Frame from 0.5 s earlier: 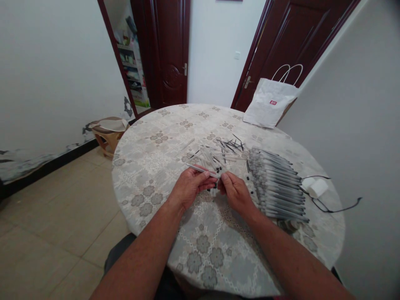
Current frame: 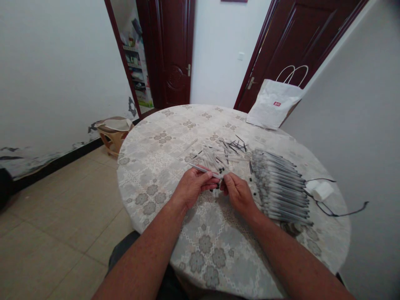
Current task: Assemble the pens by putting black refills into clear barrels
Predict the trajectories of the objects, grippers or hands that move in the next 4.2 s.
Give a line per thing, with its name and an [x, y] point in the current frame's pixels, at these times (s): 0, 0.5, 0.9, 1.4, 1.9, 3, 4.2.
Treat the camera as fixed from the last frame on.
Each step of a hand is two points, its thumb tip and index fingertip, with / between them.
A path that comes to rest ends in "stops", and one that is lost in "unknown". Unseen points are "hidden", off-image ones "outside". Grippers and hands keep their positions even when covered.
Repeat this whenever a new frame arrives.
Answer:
clear pen with black refill: [206, 171] [206, 170] [206, 171] [207, 170] [220, 165] [227, 158] [206, 169]
left hand: [213, 173]/[210, 172] [214, 173]/[210, 172] [215, 173]/[211, 172] [215, 173]/[212, 173] [222, 187]/[219, 185] [208, 173]/[210, 172] [195, 158]/[196, 158]
right hand: [227, 177]/[222, 187] [226, 178]/[223, 185] [224, 180]/[224, 183] [225, 180]/[225, 184] [232, 175]/[228, 175] [243, 170]/[239, 169] [221, 184]/[217, 178]

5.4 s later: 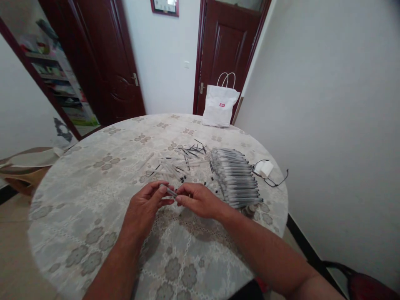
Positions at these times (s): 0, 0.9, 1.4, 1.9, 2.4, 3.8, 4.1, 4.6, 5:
clear pen with black refill: [172, 193] [231, 159] hidden hidden hidden hidden hidden hidden hidden
clear pen barrel: hidden hidden hidden hidden hidden hidden hidden [151, 191] [138, 188]
black pen refill: hidden hidden hidden hidden hidden hidden hidden [195, 172] [183, 173]
left hand: [166, 187]/[167, 185] [134, 185]/[132, 184] [140, 200]/[137, 197] [158, 203]/[158, 196] [158, 202]/[158, 196] [144, 208]/[145, 206] [146, 206]/[145, 207] [153, 193]/[154, 193] [148, 190]/[149, 182]
right hand: [177, 199]/[177, 201] [239, 163]/[234, 161] [215, 172]/[211, 169] [201, 188]/[198, 186] [207, 181]/[207, 178] [199, 187]/[201, 185] [198, 188]/[200, 188] [200, 180]/[199, 183] [190, 186]/[188, 183]

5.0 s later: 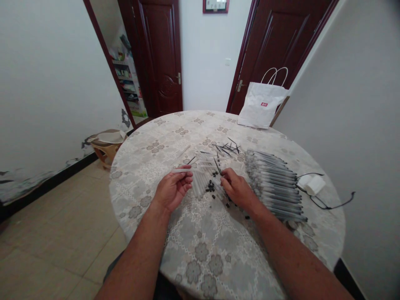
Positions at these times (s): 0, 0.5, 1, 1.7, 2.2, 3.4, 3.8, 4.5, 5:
clear pen barrel: [181, 171] [180, 169] [183, 171] [187, 169] [184, 169] [202, 181] [190, 171] [185, 170] [193, 175]
black pen refill: [217, 167] [208, 173] [206, 174] [209, 172] [206, 175] hidden hidden hidden hidden
small black pen plug: hidden hidden hidden hidden hidden hidden hidden [228, 204] [209, 180]
left hand: [189, 174]/[189, 168] [182, 167]/[183, 168] [184, 168]/[184, 169] [182, 168]/[183, 166] [171, 166]/[174, 167] [201, 178]/[201, 178] [192, 172]/[193, 173] [195, 173]/[191, 172] [200, 176]/[195, 174]
right hand: [223, 180]/[221, 177] [215, 183]/[213, 182] [220, 180]/[218, 180] [226, 178]/[223, 178] [222, 181]/[220, 182] [215, 188]/[214, 185] [242, 192]/[243, 193] [231, 208]/[231, 210] [210, 183]/[211, 181]

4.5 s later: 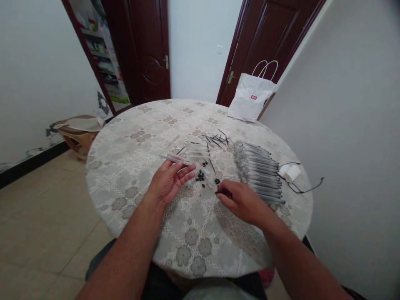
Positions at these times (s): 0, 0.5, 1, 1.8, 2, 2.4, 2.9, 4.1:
clear pen barrel: [174, 159] [183, 165] [182, 165] [185, 167] [184, 167] [185, 168] [185, 168] [183, 164]
small black pen plug: [217, 193] [199, 170] [198, 170] [201, 170] [201, 172] hidden hidden hidden
left hand: [185, 163]/[180, 162] [190, 166]/[184, 164] [191, 167]/[187, 165] [195, 170]/[190, 168] [195, 170]/[190, 168] [196, 171]/[192, 170] [196, 171]/[191, 169] [193, 168]/[190, 170]
right hand: [220, 196]/[220, 198] [200, 173]/[201, 171] [200, 172]/[201, 171] [204, 169]/[203, 180] [203, 173]/[203, 173] [204, 172]/[203, 182] [203, 172]/[203, 182] [201, 175]/[200, 175]

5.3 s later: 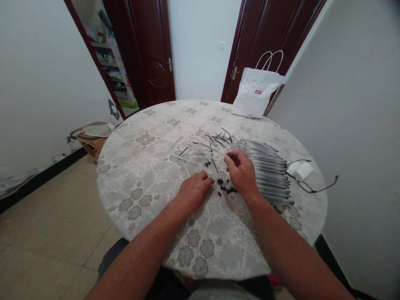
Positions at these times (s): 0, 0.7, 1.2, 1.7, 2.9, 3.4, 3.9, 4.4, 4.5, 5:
clear pen barrel: [214, 150] [211, 154] [206, 156] [203, 158] [196, 168] [194, 170] [192, 171] [188, 172] stops
left hand: [208, 187]/[212, 185] [210, 189]/[210, 188] [160, 189]/[159, 188] [176, 166]/[178, 169] [180, 170]/[181, 165] [163, 167]/[163, 169] [167, 165]/[166, 166] [171, 166]/[169, 167] [171, 166]/[170, 167] [173, 164]/[172, 166]
right hand: [227, 158]/[227, 156] [224, 161]/[224, 159] [220, 163]/[221, 162] [218, 165]/[218, 164] [210, 172]/[209, 172] [209, 175]/[209, 174] [208, 176]/[208, 175] [206, 180]/[203, 177] stops

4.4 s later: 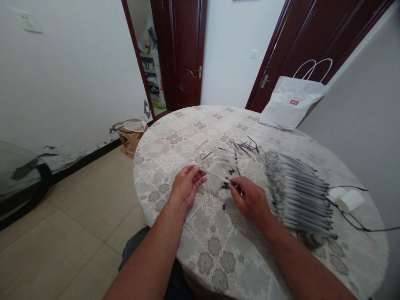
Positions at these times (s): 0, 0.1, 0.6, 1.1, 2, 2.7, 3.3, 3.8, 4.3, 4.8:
clear pen barrel: [215, 175] [215, 175] [214, 176] [217, 178] [300, 164] hidden hidden hidden hidden hidden
black pen refill: [240, 173] [240, 173] [240, 173] [240, 173] [240, 173] [240, 173] [247, 171] [222, 175] [218, 182] [219, 183]
left hand: [199, 166]/[196, 168] [199, 167]/[197, 168] [201, 165]/[200, 167] [208, 169]/[205, 169] [199, 178]/[193, 175] [196, 180]/[195, 174] [205, 174]/[203, 173] [204, 170]/[198, 169] stops
right hand: [232, 187]/[229, 183] [232, 187]/[228, 183] [230, 185]/[227, 186] [228, 189]/[226, 188] [310, 169]/[304, 167] [247, 181]/[246, 180] [250, 181]/[253, 184] [234, 187]/[234, 190] [234, 194]/[234, 196] [234, 194]/[233, 196]

